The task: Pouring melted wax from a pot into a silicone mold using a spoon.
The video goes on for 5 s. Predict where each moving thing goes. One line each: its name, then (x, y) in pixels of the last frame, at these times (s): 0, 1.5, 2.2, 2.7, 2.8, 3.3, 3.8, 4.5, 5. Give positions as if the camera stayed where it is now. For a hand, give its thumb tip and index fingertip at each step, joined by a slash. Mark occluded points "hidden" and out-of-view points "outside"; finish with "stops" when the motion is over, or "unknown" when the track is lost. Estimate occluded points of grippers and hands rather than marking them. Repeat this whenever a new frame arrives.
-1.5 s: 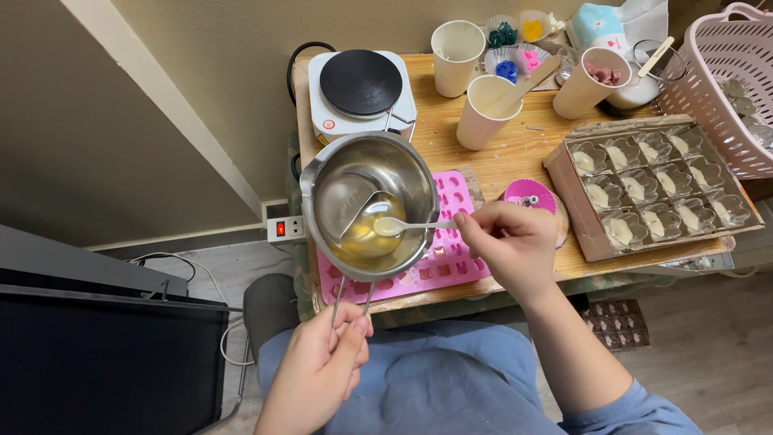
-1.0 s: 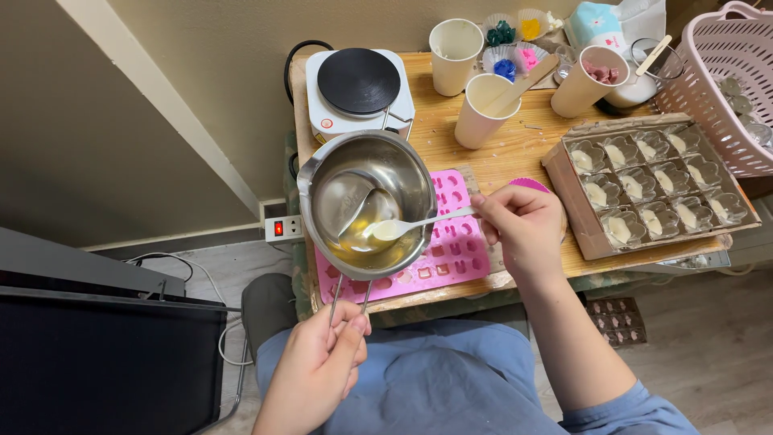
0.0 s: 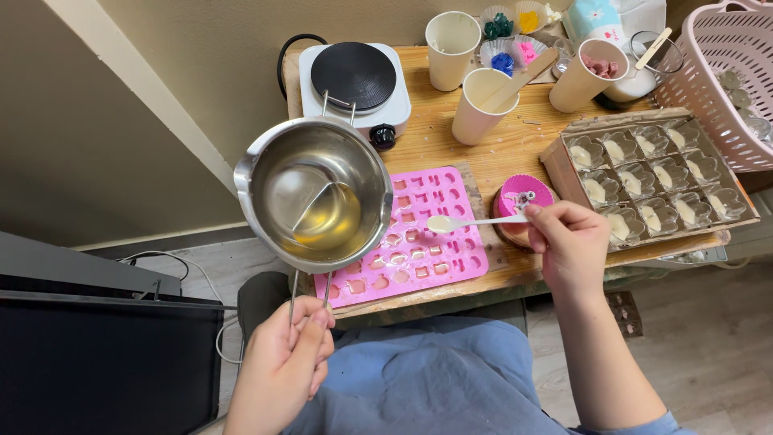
stainless steel melting pot: (316, 195) (321, 199) (349, 204) (357, 206) (356, 205) (353, 204) (338, 201) (322, 197) (322, 198)
white plastic spoon: (476, 222) (457, 242) (406, 219) (401, 225) (405, 220) (410, 216) (462, 210) (474, 227) (479, 230)
left hand: (322, 317)/(331, 327) (324, 320)/(333, 330) (344, 326)/(350, 333) (351, 325)/(357, 336) (349, 327)/(354, 334) (348, 325)/(355, 332) (337, 322)/(345, 331) (325, 319)/(333, 328) (325, 318)/(333, 327)
right hand: (533, 208)/(535, 225) (488, 256)/(504, 268) (445, 216)/(450, 225) (451, 200)/(455, 214) (457, 197)/(461, 211) (464, 195)/(470, 210) (524, 194)/(526, 209) (523, 216)/(526, 229) (535, 216)/(537, 233)

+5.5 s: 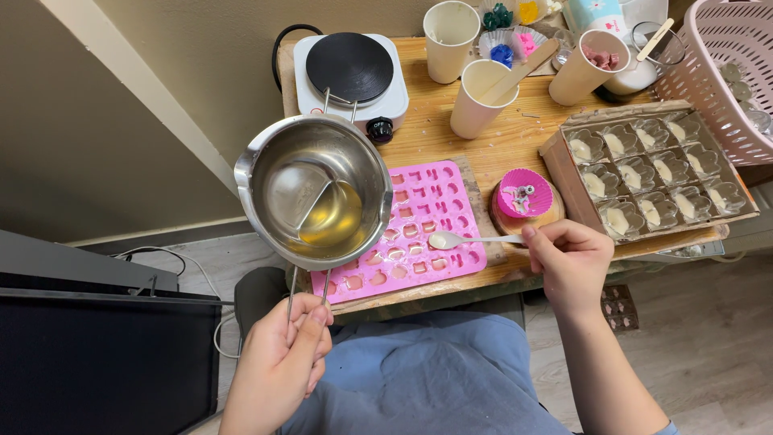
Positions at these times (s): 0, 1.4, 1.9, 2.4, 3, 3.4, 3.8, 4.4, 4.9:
stainless steel melting pot: (316, 192) (314, 193) (310, 193) (308, 194) (308, 194) (310, 195) (310, 195) (332, 194) (361, 191)
white plastic spoon: (477, 239) (483, 252) (455, 233) (459, 245) (462, 259) (463, 267) (466, 264) (458, 208) (409, 198)
left hand: (323, 312)/(330, 324) (320, 314)/(327, 326) (317, 315)/(324, 326) (316, 315)/(323, 327) (315, 316)/(324, 326) (315, 316)/(325, 328) (316, 315)/(324, 328) (331, 317)/(339, 327) (353, 312)/(360, 325)
right hand: (528, 228)/(533, 243) (543, 244)/(547, 258) (507, 228)/(509, 244) (512, 240)/(516, 254) (518, 251)/(524, 271) (514, 266)/(522, 278) (520, 265)/(528, 277) (525, 203)/(526, 220) (457, 185)/(460, 198)

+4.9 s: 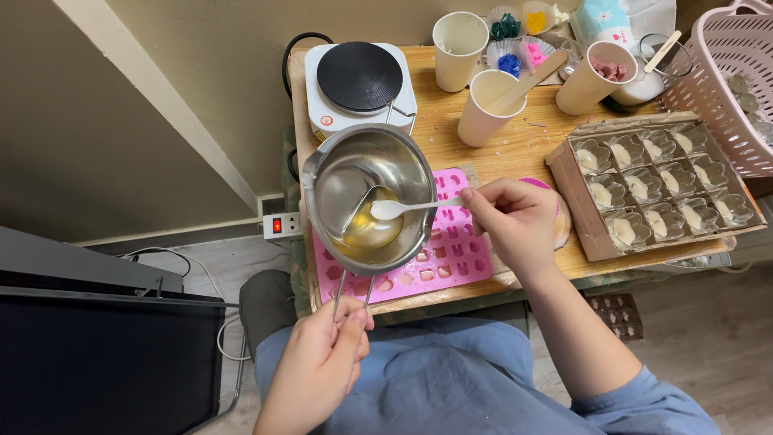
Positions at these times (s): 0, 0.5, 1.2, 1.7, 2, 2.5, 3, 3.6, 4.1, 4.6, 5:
stainless steel melting pot: (371, 199) (375, 194) (363, 189) (323, 184) (322, 184) (319, 185) (319, 187) (320, 188) (325, 186) (342, 191) (354, 193)
white plastic spoon: (418, 207) (417, 212) (443, 189) (473, 192) (476, 196) (475, 201) (466, 206) (492, 212) (502, 204) (478, 197) (408, 214)
left hand: (362, 319)/(368, 332) (367, 313)/(372, 327) (357, 309)/(363, 321) (328, 300)/(339, 314) (327, 301)/(338, 315) (325, 301)/(336, 315) (324, 302)/(336, 316) (325, 304)/(336, 318) (329, 308)/(339, 318) (340, 311)/(348, 322) (347, 314)/(356, 326)
right hand: (466, 195)/(469, 207) (470, 186)/(472, 196) (503, 164)/(503, 179) (529, 170)/(532, 182) (528, 175)/(532, 187) (523, 178)/(524, 190) (503, 200)/(510, 203) (552, 209)/(550, 221) (560, 208)/(554, 227) (544, 204)/(540, 212) (451, 215)/(457, 221)

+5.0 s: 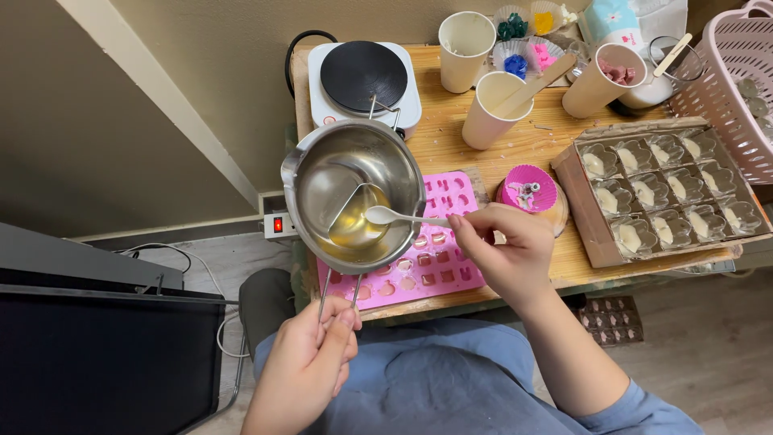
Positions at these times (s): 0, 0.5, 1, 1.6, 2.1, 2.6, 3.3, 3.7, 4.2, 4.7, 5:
stainless steel melting pot: (356, 196) (360, 196) (349, 194) (341, 194) (340, 195) (349, 196) (369, 198) (373, 201) (370, 199) (355, 198) (335, 193)
white plastic spoon: (411, 219) (432, 206) (488, 204) (475, 220) (474, 224) (468, 209) (411, 227) (406, 229) (419, 221) (451, 203) (470, 200)
right hand: (454, 220)/(460, 226) (496, 194)/(494, 209) (551, 202)/(549, 219) (527, 219)/(526, 234) (525, 230)/(525, 242) (532, 214)/(530, 227) (461, 218)/(464, 232) (457, 213)/(459, 227) (479, 205)/(478, 219) (517, 189)/(516, 208) (532, 190)/(531, 207)

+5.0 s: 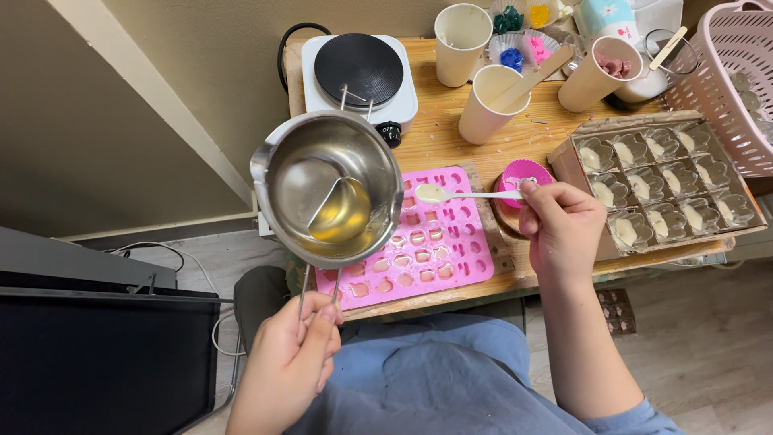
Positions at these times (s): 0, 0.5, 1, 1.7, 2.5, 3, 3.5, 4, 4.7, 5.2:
stainless steel melting pot: (330, 188) (320, 188) (318, 190) (323, 190) (352, 195) (364, 198) (344, 194) (318, 188) (316, 187) (335, 191)
white plastic spoon: (466, 195) (468, 200) (467, 197) (454, 206) (423, 211) (409, 218) (449, 197) (473, 196) (470, 199) (451, 193)
left hand: (331, 314)/(339, 324) (324, 312)/(333, 325) (323, 314)/(331, 325) (325, 315)/(334, 326) (345, 317)/(353, 327) (355, 321)/(360, 331) (341, 314)/(349, 323) (322, 311)/(332, 321) (320, 311)/(330, 321) (335, 314)/(343, 323)
right hand: (529, 185)/(528, 202) (519, 195)/(520, 210) (511, 189)/(514, 205) (482, 220)/(493, 229) (471, 219)/(478, 230) (461, 209)/(464, 224) (515, 185)/(517, 204) (527, 192)/(528, 208) (519, 198)/(519, 215) (518, 191)/(516, 207)

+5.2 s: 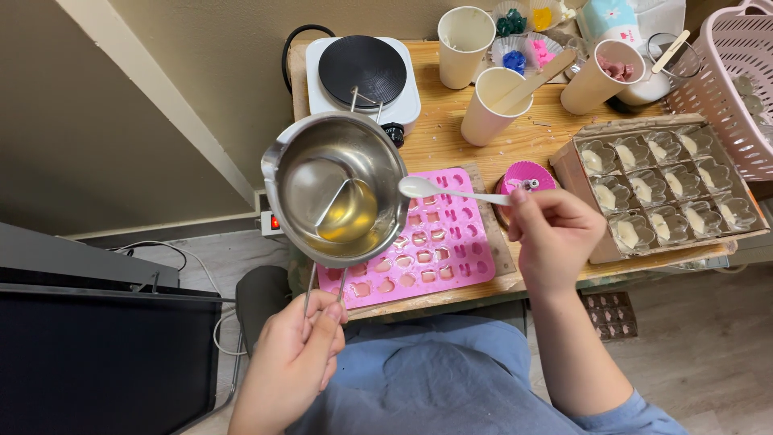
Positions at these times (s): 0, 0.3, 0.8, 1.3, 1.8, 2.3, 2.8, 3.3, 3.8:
stainless steel melting pot: (337, 190) (361, 193) (373, 195) (373, 192) (367, 193) (333, 187) stops
white plastic spoon: (453, 192) (419, 205) (408, 220) (426, 207) (446, 192) (476, 183) (468, 184) (464, 182) (449, 191)
left hand: (336, 312)/(344, 321) (351, 316)/(357, 328) (359, 319)/(366, 328) (364, 314)/(368, 326) (358, 313)/(363, 323) (333, 306)/(340, 320) (327, 310)/(335, 321) stops
right hand: (520, 191)/(517, 207) (467, 207)/(469, 218) (461, 204)/(463, 218) (485, 191)/(486, 209) (513, 176)/(513, 196) (539, 172)/(538, 189) (519, 175)/(520, 193) (503, 174)/(504, 191) (470, 206)/(485, 211)

